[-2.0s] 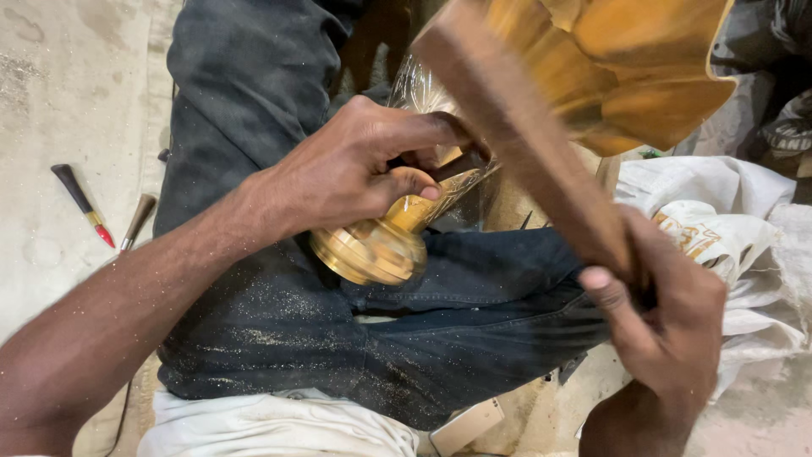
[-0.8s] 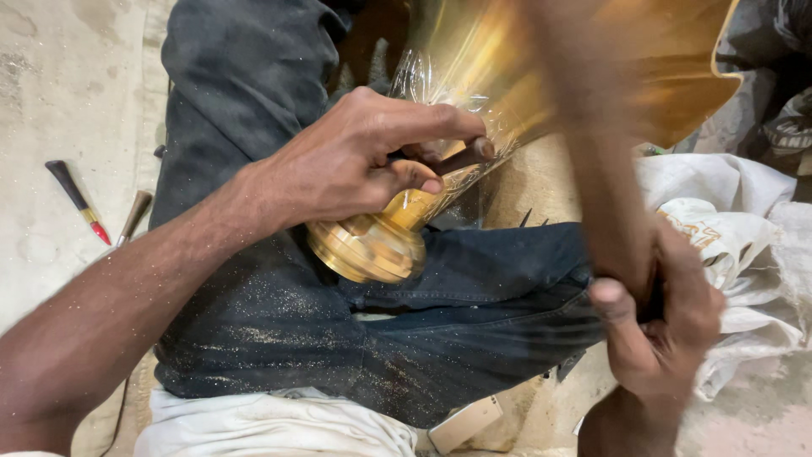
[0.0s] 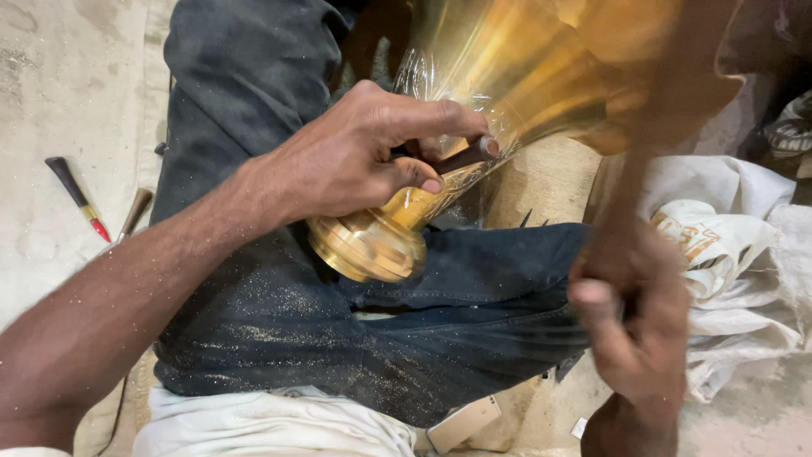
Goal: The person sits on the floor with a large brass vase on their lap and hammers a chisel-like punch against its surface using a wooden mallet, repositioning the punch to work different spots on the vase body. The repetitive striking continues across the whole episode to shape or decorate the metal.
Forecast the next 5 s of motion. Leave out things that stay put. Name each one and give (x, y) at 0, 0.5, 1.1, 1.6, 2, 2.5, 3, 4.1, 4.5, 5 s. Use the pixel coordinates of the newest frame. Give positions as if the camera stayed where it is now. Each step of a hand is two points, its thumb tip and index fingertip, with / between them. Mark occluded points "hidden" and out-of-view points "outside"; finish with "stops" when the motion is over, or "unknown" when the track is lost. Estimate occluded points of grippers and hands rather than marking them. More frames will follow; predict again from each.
wooden mallet: (653, 133) (708, 158) (629, 141) (735, 157) (516, 140) (678, 165) (436, 64) (546, 159) (451, 149) (453, 158)
dark metal punch: (463, 159) (463, 156) (462, 154) (465, 153) (447, 146) (363, 108) (364, 140) (394, 177) (389, 181) (382, 177)
left hand: (438, 178)/(487, 134) (443, 174)/(494, 130) (441, 176)/(486, 131) (441, 175)/(488, 127) (436, 177)/(471, 116) (385, 162)/(387, 103) (378, 176)/(386, 120) (350, 184)/(408, 161) (365, 192)/(397, 164) (361, 192)/(403, 153)
right hand: (594, 284)/(623, 231) (641, 280)/(652, 224) (588, 263)/(613, 231) (665, 261)/(684, 221) (564, 272)/(585, 217) (511, 240)/(564, 213) (467, 182)/(501, 150) (499, 211)/(525, 185) (515, 238)/(536, 200) (536, 219)/(541, 187)

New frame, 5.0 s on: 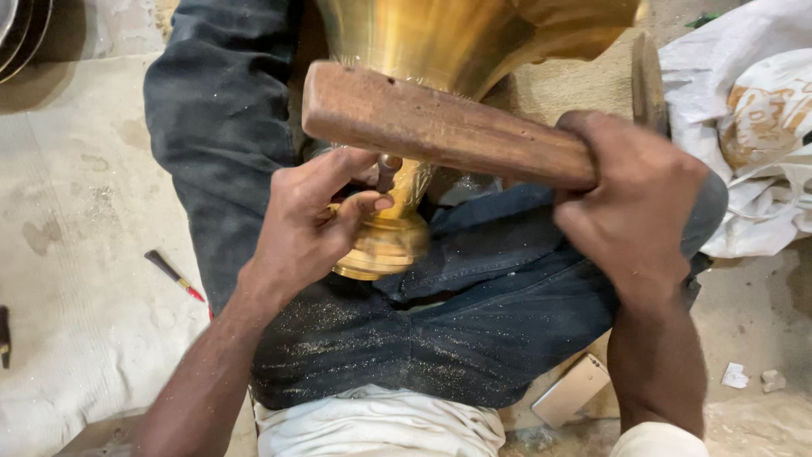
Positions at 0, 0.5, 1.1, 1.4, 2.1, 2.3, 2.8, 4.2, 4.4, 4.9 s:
wooden mallet: (454, 129) (448, 143) (501, 108) (487, 90) (498, 111) (456, 135) (470, 116) (642, 134) (520, 139) (521, 137)
dark metal punch: (386, 175) (389, 183) (356, 120) (434, 161) (436, 165) (424, 172) (434, 165) (444, 157) stops
left hand: (376, 196)/(392, 146) (378, 191)/(402, 159) (378, 154)/(359, 84) (413, 180)/(454, 138) (401, 180)/(457, 138) (413, 182)/(447, 158) (399, 177)/(454, 147) (410, 168)/(458, 139) (398, 166)/(462, 132) (405, 164)/(469, 130)
right hand: (568, 156)/(558, 120) (582, 179)/(571, 134) (569, 162)/(584, 123) (547, 148)/(566, 125) (540, 158)/(554, 135) (549, 174)/(553, 150) (521, 205)/(552, 178) (553, 214)/(595, 207) (535, 237)/(586, 205) (545, 235)/(590, 204)

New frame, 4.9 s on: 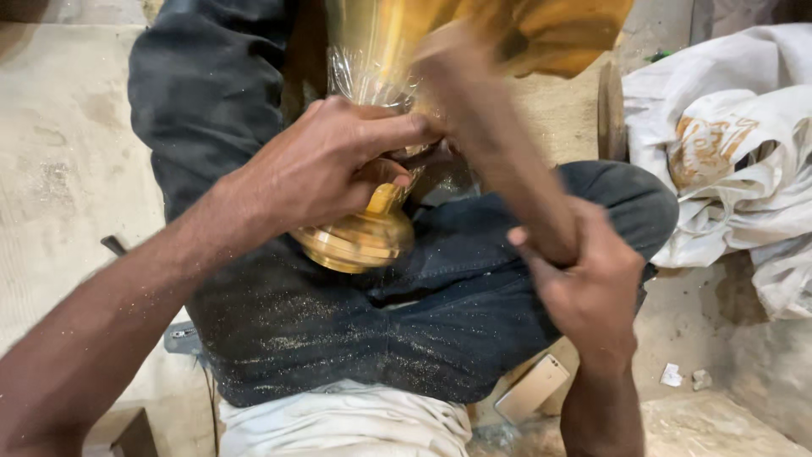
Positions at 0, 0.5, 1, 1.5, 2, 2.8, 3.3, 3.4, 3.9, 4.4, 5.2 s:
wooden mallet: (497, 146) (492, 144) (597, 87) (661, 82) (658, 74) (520, 82) (558, 88) (498, 79) (503, 84) (514, 98) (714, 130)
dark metal punch: (424, 156) (416, 155) (420, 149) (418, 144) (418, 142) (413, 133) (414, 133) (413, 131) (413, 130) (420, 140) (437, 148)
large fluted brass vase: (412, 66) (412, 66) (412, 66) (412, 66) (412, 66) (412, 66) (412, 66) (412, 66) (412, 66) (422, 56) (422, 40)
left hand: (388, 163)/(452, 135) (393, 162)/(434, 138) (378, 159)/(434, 129) (391, 156)/(431, 120) (378, 147)/(430, 118) (397, 153)/(424, 114) (398, 148)/(418, 112) (389, 142)/(422, 114) (383, 140)/(421, 107) (377, 149)/(430, 116) (386, 150)/(451, 119)
right hand: (515, 240)/(556, 213) (521, 222)/(573, 190) (536, 151)/(572, 133) (538, 152)/(556, 147) (537, 154)/(557, 154) (535, 176)/(603, 128) (545, 164)/(554, 123) (548, 146)/(570, 109) (558, 156)/(578, 124) (543, 173)/(565, 151) (552, 160)/(579, 162)

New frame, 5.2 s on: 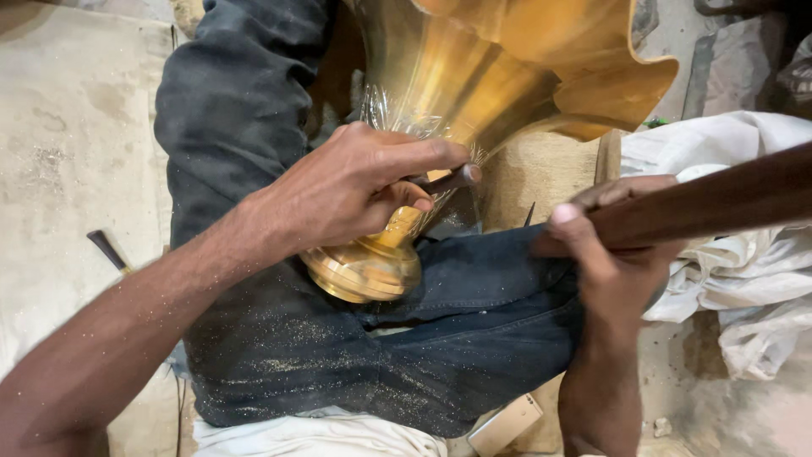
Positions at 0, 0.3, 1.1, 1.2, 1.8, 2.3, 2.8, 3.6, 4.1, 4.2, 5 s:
wooden mallet: (704, 203) (705, 205) (520, 176) (671, 169) (612, 190) (614, 198) (688, 204) (558, 206) (581, 201) (679, 192) (637, 196)
dark metal punch: (447, 183) (451, 183) (447, 186) (455, 184) (452, 184) (466, 181) (464, 180) (464, 175) (466, 176) (466, 175) (464, 169)
left hand: (396, 178)/(464, 158) (401, 175)/(466, 165) (404, 173)/(473, 167) (404, 179)/(471, 171) (409, 181)/(480, 166) (440, 189)/(491, 162) (430, 189)/(483, 164) (430, 176)/(479, 161) (426, 174)/(487, 160) (430, 176)/(480, 161) (432, 170)/(472, 159)
right hand: (552, 207)/(578, 213) (578, 219)/(615, 210) (558, 255)/(575, 223) (555, 239)/(583, 235) (561, 252)/(605, 240) (541, 320)/(571, 280) (540, 313)/(546, 299) (542, 317)/(562, 296) (551, 317)/(568, 297) (580, 328)/(591, 293) (556, 314)/(574, 291)

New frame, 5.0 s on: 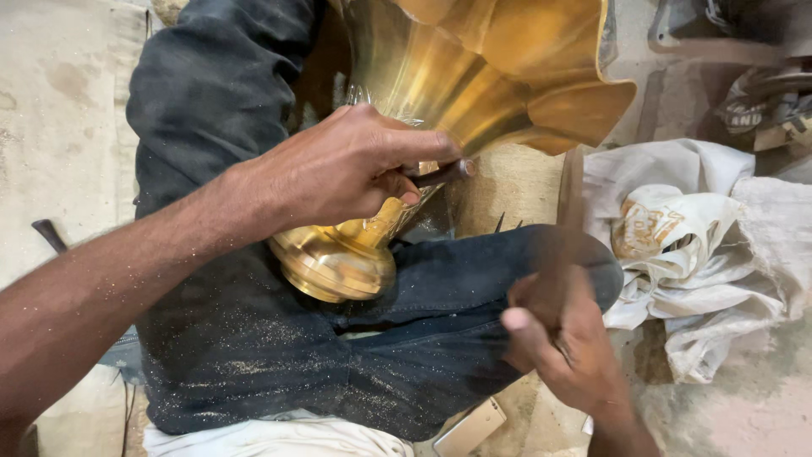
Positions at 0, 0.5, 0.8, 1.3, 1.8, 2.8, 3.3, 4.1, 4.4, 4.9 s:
wooden mallet: (596, 209) (542, 218) (516, 195) (520, 194) (534, 179) (604, 174) (626, 164) (556, 164) (625, 156) (578, 141)
dark metal punch: (439, 175) (436, 173) (436, 170) (435, 166) (435, 165) (436, 160) (439, 157) (437, 152) stops
left hand: (408, 175)/(447, 166) (410, 171)/(448, 162) (409, 172)/(450, 159) (412, 169)/(448, 155) (406, 159)/(446, 151) (408, 166)/(445, 145) (415, 166)/(457, 147) (411, 155)/(454, 139) stops
right hand: (522, 319)/(538, 297) (512, 320)/(534, 300) (510, 312)/(532, 291) (512, 309)/(541, 290) (529, 299)/(553, 277) (557, 290)/(579, 261) (540, 297)/(550, 274) (553, 289)/(569, 270) (573, 275)/(588, 246) (550, 284)/(570, 259)

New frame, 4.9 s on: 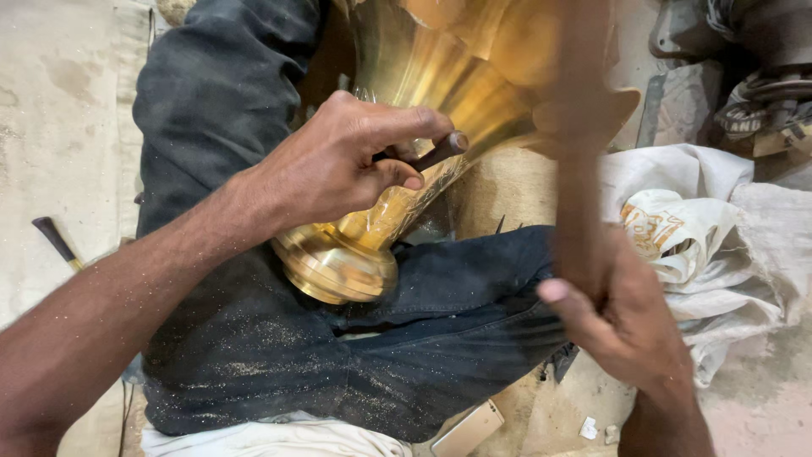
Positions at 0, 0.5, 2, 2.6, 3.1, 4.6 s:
wooden mallet: (580, 146) (620, 118) (499, 126) (514, 130) (507, 144) (556, 155)
left hand: (413, 161)/(453, 144) (407, 162)/(449, 145) (400, 155)/(454, 146) (404, 154)/(457, 148) (409, 162)/(461, 146) (413, 159)/(458, 122)
right hand: (551, 287)/(571, 263) (601, 222)/(624, 160) (540, 241)/(566, 195) (539, 245)/(567, 200) (540, 253)/(567, 205) (566, 275)/(618, 233)

